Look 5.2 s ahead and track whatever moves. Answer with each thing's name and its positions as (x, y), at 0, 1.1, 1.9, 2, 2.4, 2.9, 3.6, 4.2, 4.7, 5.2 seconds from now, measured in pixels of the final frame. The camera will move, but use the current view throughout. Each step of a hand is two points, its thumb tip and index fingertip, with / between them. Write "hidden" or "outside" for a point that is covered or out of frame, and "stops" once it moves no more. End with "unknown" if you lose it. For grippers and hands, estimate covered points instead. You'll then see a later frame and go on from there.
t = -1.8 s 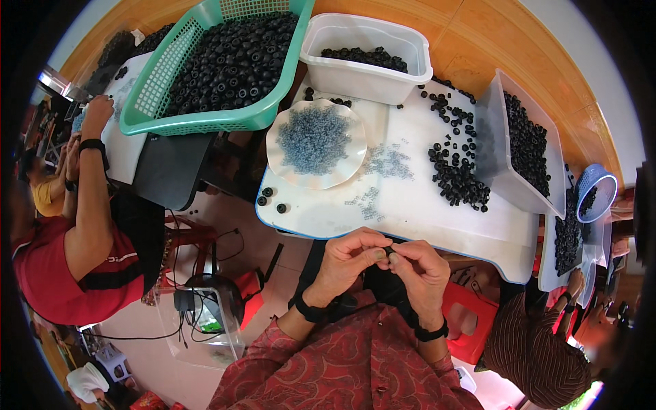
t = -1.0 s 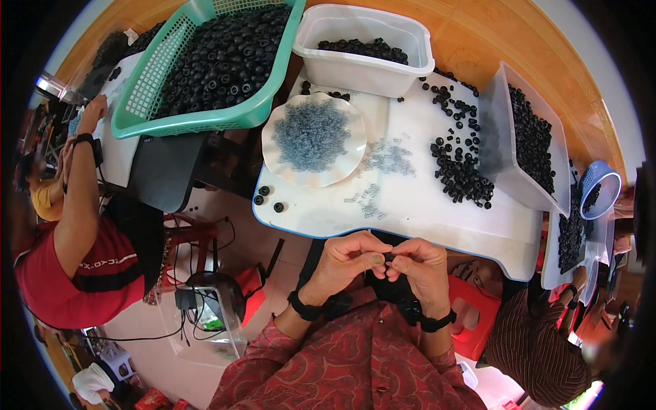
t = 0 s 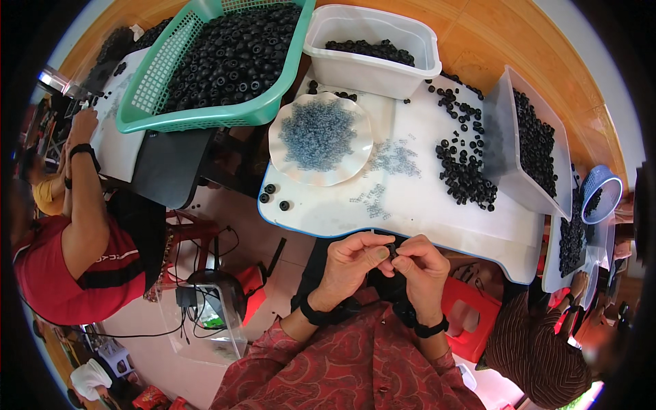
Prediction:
left hand: (382, 249)/(391, 238) (380, 247)/(391, 236) (380, 246)/(387, 232) (379, 247)/(386, 231) (380, 250)/(384, 225) (383, 250)/(387, 233) (383, 251)/(390, 236) (380, 251)/(385, 237) (382, 253)/(386, 236) (390, 280)/(397, 231)
right hand: (394, 259)/(401, 253) (396, 256)/(399, 249) (391, 255)/(395, 236) (390, 258)/(394, 233) (387, 266)/(385, 239) (393, 262)/(390, 242) (395, 262)/(396, 240) (381, 262)/(386, 238) (379, 265)/(386, 242) (387, 264)/(397, 243)

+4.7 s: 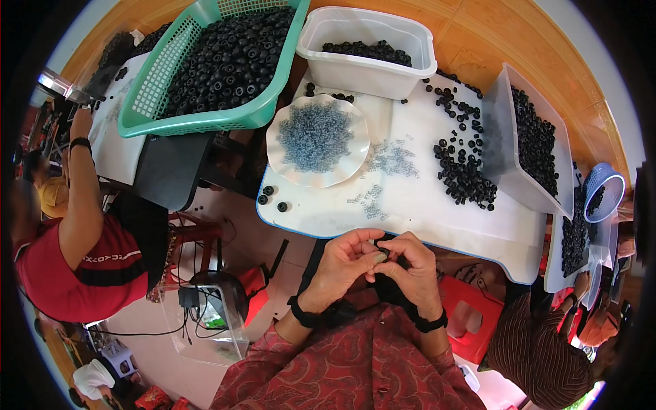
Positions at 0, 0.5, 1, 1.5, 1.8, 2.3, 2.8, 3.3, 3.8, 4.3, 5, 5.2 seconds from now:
small black plastic wheel: (383, 253) (395, 252) (395, 260) (397, 264) (398, 263) (401, 261) (399, 261) (396, 261) (394, 261) stops
left hand: (379, 253)/(383, 237) (387, 280)/(393, 232) (396, 286)/(405, 241) (398, 285)/(405, 246) (397, 283)/(404, 244) (396, 282)/(404, 244) (393, 271)/(405, 256) (391, 265)/(403, 254) (386, 264)/(399, 252) (381, 256)/(392, 248) (381, 263)/(393, 252) (380, 264)/(393, 253)
right hand: (377, 265)/(383, 242) (384, 264)/(394, 243) (387, 268)/(393, 250) (391, 270)/(396, 255) (392, 269)/(396, 255) (398, 271)/(398, 252) (403, 267)/(396, 256) (409, 263)/(394, 262) (406, 262)/(402, 253) (401, 263)/(399, 253) stops

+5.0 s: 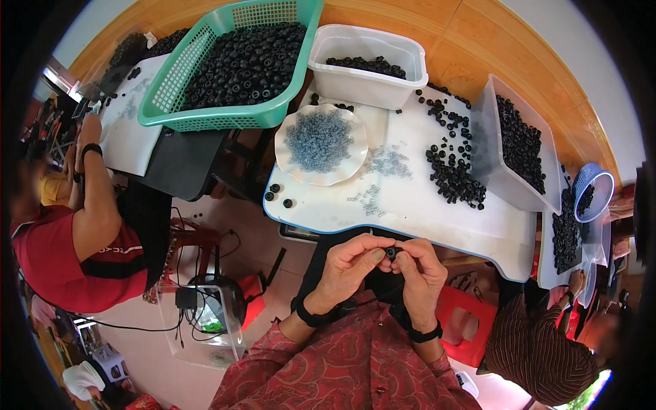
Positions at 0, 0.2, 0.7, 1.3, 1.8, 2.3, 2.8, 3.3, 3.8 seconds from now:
left hand: (380, 252)/(391, 242) (379, 253)/(391, 242) (383, 261)/(389, 241) (377, 254)/(386, 238) (381, 262)/(388, 242) (382, 265)/(386, 247) (382, 264)/(385, 247) (378, 250)/(386, 246) (376, 247)/(386, 247)
right hand: (401, 254)/(398, 244) (400, 255)/(397, 245) (397, 256)/(395, 245) (387, 262)/(392, 247) (389, 262)/(395, 250) (388, 262)/(392, 252) (392, 260)/(391, 253) (395, 251)/(392, 251) (394, 251)/(392, 253)

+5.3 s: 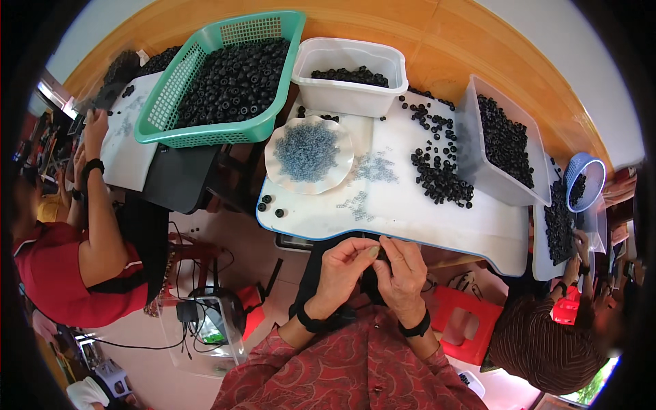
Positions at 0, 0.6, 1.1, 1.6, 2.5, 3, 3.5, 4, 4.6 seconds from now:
small black plastic wheel: hidden (382, 261) (380, 265) (382, 267) (387, 270) (388, 270) (389, 270) (395, 270) (399, 270)
left hand: (373, 252)/(375, 240) (381, 280)/(390, 242) (384, 280)/(390, 246) (379, 265)/(382, 241) (380, 269)/(384, 261) (383, 265)/(388, 259) (378, 266)/(389, 258) (384, 268)/(394, 260) (393, 267)/(401, 260)
right hand: (380, 258)/(385, 238) (383, 262)/(386, 249) (379, 266)/(382, 254) (383, 266)/(389, 249) (388, 275)/(392, 259) (392, 274)/(398, 257) (412, 272)/(412, 259) (382, 380)/(379, 376) outside

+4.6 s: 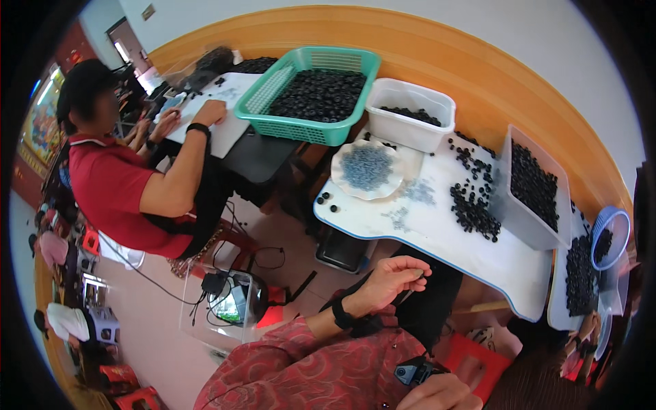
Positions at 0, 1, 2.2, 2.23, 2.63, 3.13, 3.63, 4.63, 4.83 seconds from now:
small black plastic wheel: (422, 275) hidden (468, 265) (468, 266) (453, 260) (449, 262) (447, 263) (448, 257) (449, 256)
small black plastic hub insert: hidden hidden (480, 272) (480, 273) (461, 264) (456, 267) (455, 269) (452, 258) (452, 256)
left hand: (418, 271)/(426, 267) (417, 263)/(424, 258) (461, 262)/(470, 260) (461, 262)/(469, 260) (444, 257)/(455, 253) (439, 257)/(450, 253) (437, 259)/(449, 255) (439, 255)/(449, 251) (438, 254)/(449, 251)
right hand: outside (431, 301)/(431, 291) (479, 277)/(481, 270) (479, 277)/(481, 271) (462, 270)/(464, 263) (459, 272)/(458, 264) (457, 274)/(457, 266) (451, 264)/(456, 256) (452, 261)/(457, 253)

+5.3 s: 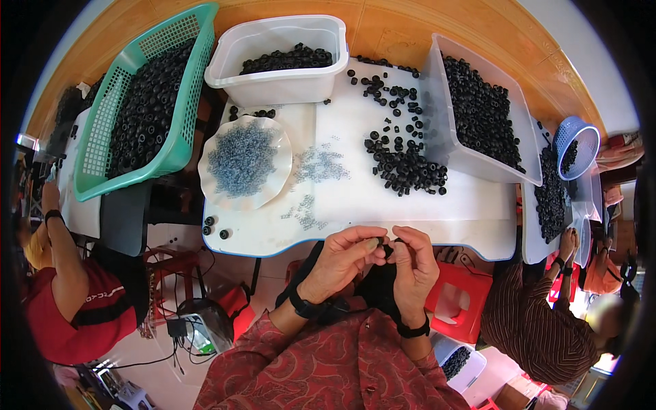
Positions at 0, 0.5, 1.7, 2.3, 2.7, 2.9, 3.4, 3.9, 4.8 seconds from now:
small black plastic hub insert: (391, 243) (392, 243) (384, 248) (382, 250) (381, 251) (381, 251) (381, 252) hidden hidden
left hand: (369, 241)/(382, 231) (367, 242)/(380, 230) (366, 246)/(378, 234) (365, 250)/(375, 237) (366, 253)/(373, 240) stops
right hand: (397, 244)/(397, 234) (395, 247)/(398, 229) (388, 253)/(396, 234) (386, 254)/(396, 235) (386, 254)/(397, 233) (387, 255)/(398, 233) (387, 255)/(398, 232) (384, 255)/(387, 247) (382, 253)/(382, 241)

